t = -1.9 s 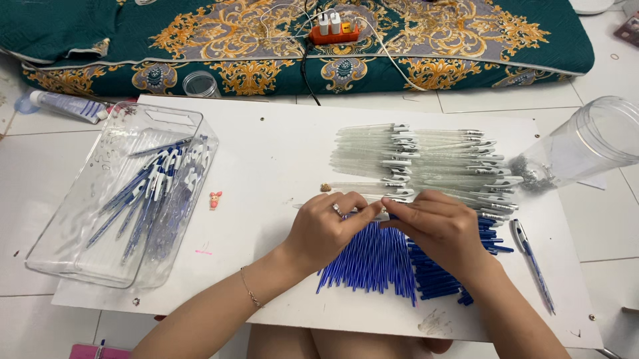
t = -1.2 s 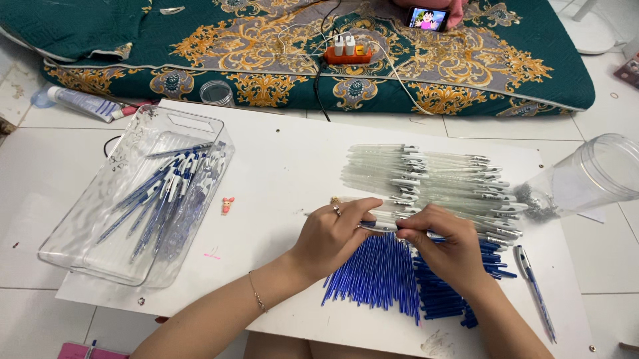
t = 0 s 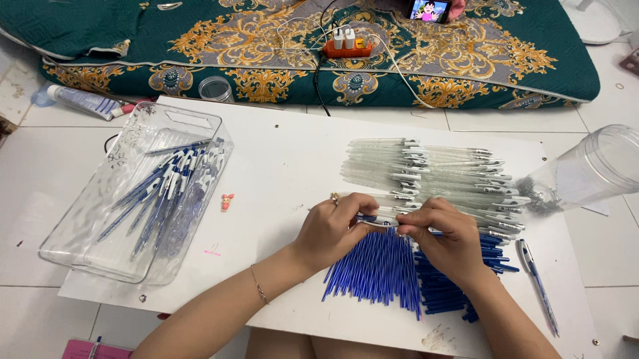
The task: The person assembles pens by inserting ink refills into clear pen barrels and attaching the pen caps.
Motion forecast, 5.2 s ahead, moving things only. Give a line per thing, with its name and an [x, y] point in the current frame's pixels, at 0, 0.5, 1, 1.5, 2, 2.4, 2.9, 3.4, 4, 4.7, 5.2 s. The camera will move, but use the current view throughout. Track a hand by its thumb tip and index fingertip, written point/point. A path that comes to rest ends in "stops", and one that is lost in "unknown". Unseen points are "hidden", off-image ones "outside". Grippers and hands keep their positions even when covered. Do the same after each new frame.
thin blue ink refill: hidden hidden [325, 245] [325, 245] [344, 226] [325, 267] [379, 223] [381, 226] [378, 228] [379, 223] [379, 219]
left hand: [380, 222]/[376, 206] [374, 218]/[365, 226] [183, 163]/[160, 140] [322, 211]/[313, 208] [333, 238]/[325, 247] [345, 222]/[340, 222] [364, 230]/[374, 219] [368, 234]/[373, 228] [367, 235]/[374, 230] [380, 232]/[381, 225] [374, 224]/[369, 235]
right hand: [397, 221]/[396, 218] [399, 218]/[399, 217] [397, 235]/[382, 233] [401, 238]/[397, 235] [396, 236]/[400, 237] [394, 235]/[399, 237] [402, 219]/[393, 218] [400, 222]/[393, 226] [394, 223]/[386, 226] [415, 190]/[412, 176] [419, 191]/[415, 185]

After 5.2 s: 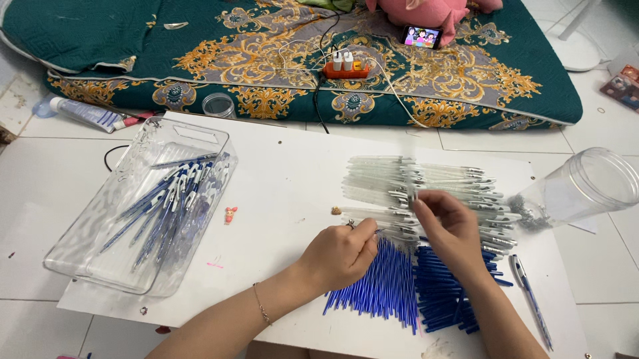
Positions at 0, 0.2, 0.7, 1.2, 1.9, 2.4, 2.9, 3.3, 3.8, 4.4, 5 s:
thin blue ink refill: [377, 230] [377, 228] [372, 228] [369, 241] [329, 228] [360, 204] [380, 184] [374, 189] [390, 201] hidden hidden
clear pen barrel with white clip: [410, 175] [421, 183] [413, 192] [401, 200] [336, 226] [360, 208] [378, 189] [372, 192] [388, 203] [376, 238] [376, 237]
dark blue plastic pen tube: hidden hidden hidden hidden hidden [436, 241] [436, 242] [438, 242] [455, 221] [425, 221] [406, 239]
left hand: [372, 235]/[368, 246] [371, 233]/[365, 245] [370, 237]/[363, 239] [372, 246]/[380, 217] [361, 227]/[385, 221] [373, 233]/[383, 230] [369, 226]/[383, 216] [362, 219]/[370, 227] [364, 222]/[376, 229] [375, 241]/[379, 239] [382, 242]/[395, 230]
right hand: [414, 205]/[411, 199] [402, 219]/[399, 215] [393, 224]/[393, 229] [386, 230]/[390, 240] [454, 262]/[445, 255] [465, 261]/[454, 253] [461, 257]/[453, 256] [455, 249]/[456, 247] [450, 222]/[447, 219] [435, 225]/[431, 220] [431, 243]/[416, 243]

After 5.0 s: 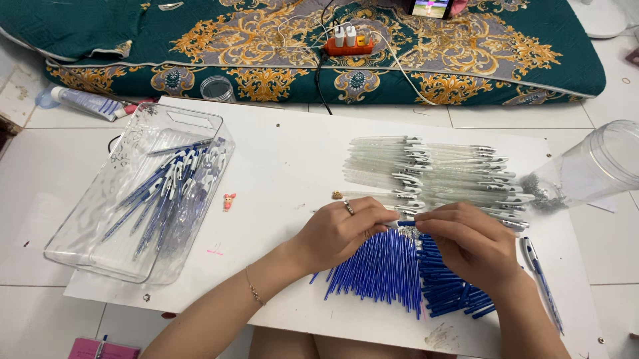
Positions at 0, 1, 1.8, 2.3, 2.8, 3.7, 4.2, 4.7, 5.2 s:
clear pen barrel with white clip: [377, 221] [371, 213] [257, 154] hidden hidden hidden hidden hidden hidden
thin blue ink refill: [315, 277] [315, 277] [315, 277] [315, 277] [315, 277] [356, 220] hidden hidden hidden
left hand: [384, 227]/[397, 214] [380, 219]/[382, 197] [273, 134]/[278, 127] [190, 166]/[173, 151] [333, 243]/[320, 240] [350, 229]/[343, 236] [368, 240]/[376, 241] stops
right hand: [435, 227]/[419, 227] [413, 212]/[410, 208] [413, 216]/[410, 214] [419, 239]/[410, 233] [413, 240]/[416, 242] [416, 228]/[416, 226] [408, 222]/[405, 213] [403, 224]/[401, 216] [408, 222]/[407, 216]

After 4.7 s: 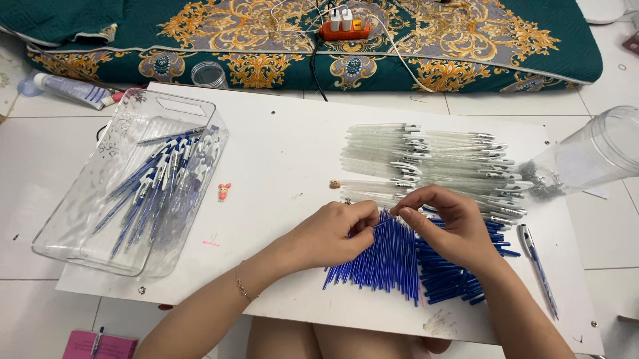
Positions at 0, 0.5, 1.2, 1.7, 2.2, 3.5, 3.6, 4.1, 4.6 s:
thin blue ink refill: hidden hidden [377, 210] [377, 202] [378, 203] [379, 217] [378, 210] [372, 171] [383, 168]
clear pen barrel with white clip: hidden hidden hidden hidden hidden [410, 193] [408, 194] [367, 176] [374, 174]
left hand: [367, 230]/[374, 233] [368, 229]/[374, 232] [368, 219]/[370, 221] [364, 213]/[364, 215] [363, 211]/[365, 215] [379, 226]/[390, 208] [387, 225]/[408, 213] [366, 206]/[368, 197] [358, 202]/[366, 198]
right hand: [401, 212]/[399, 204] [406, 211]/[405, 204] [397, 216]/[389, 206] [409, 211]/[407, 208] [405, 214]/[406, 207] [401, 206]/[404, 175] [401, 204]/[394, 183] [470, 227]/[462, 227] [484, 278]/[464, 277]

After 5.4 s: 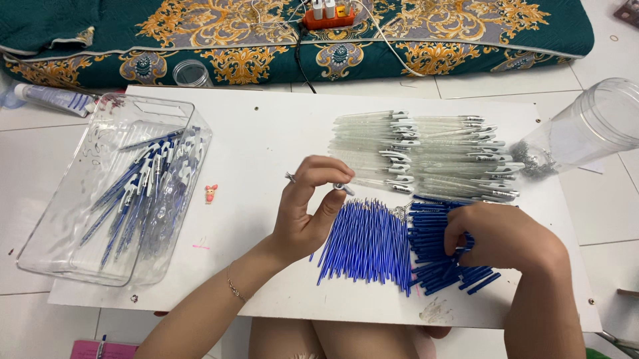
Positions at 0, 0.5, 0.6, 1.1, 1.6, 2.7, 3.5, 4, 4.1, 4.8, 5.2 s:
clear pen barrel with white clip: [339, 185] [338, 185] [339, 187] [341, 199] [355, 197] [355, 198] [357, 201] [356, 201] [356, 201] [310, 166] hidden
dark blue plastic pen tube: [463, 249] [462, 250] [460, 254] [429, 204] [400, 201] [386, 197] [389, 201] hidden hidden hidden hidden
left hand: [341, 191]/[346, 183] [340, 191]/[346, 182] [343, 193]/[348, 184] [368, 205]/[379, 195] [366, 201]/[363, 192] [365, 201]/[367, 191] [368, 203]/[369, 194] [368, 203]/[367, 194] [369, 205]/[366, 193] [328, 161]/[332, 160] [173, 154]/[166, 146]
right hand: [470, 260]/[454, 261] [471, 258]/[455, 260] [468, 259]/[458, 259] [434, 208]/[422, 205] [415, 204]/[410, 198] [399, 196]/[392, 198] [394, 194]/[391, 197] [387, 198]/[387, 199] [387, 201]/[388, 200] [401, 186]/[400, 179] [399, 190]/[397, 188]

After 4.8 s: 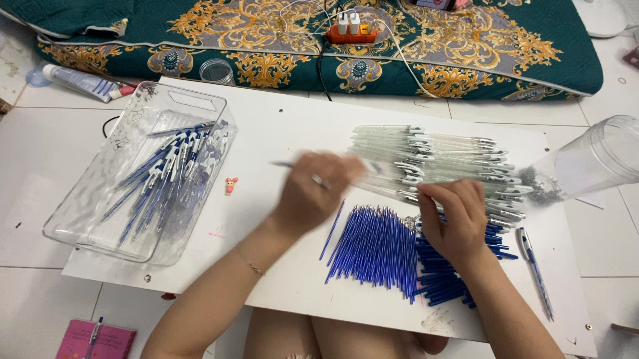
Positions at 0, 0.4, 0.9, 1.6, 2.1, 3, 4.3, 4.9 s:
thin blue ink refill: [332, 229] [332, 229] [332, 229] [347, 192] [382, 191] [395, 209] [399, 207] [393, 217]
clear pen barrel with white clip: hidden [377, 189] [380, 182] [400, 224] [450, 184] [468, 193] [461, 187] [435, 186]
left hand: [352, 163]/[356, 163] [200, 145]/[193, 136] [344, 218]/[330, 211] [336, 201]/[328, 200] [374, 197]/[385, 189] [388, 216]/[399, 209] [387, 215]/[395, 208] [394, 225]/[400, 205]
right hand: [416, 194]/[416, 189] [411, 200]/[409, 198] [414, 192]/[412, 190] [411, 223]/[405, 220] [411, 200]/[412, 196] [415, 197]/[415, 196] [454, 189]/[428, 194] [416, 190]/[408, 205]

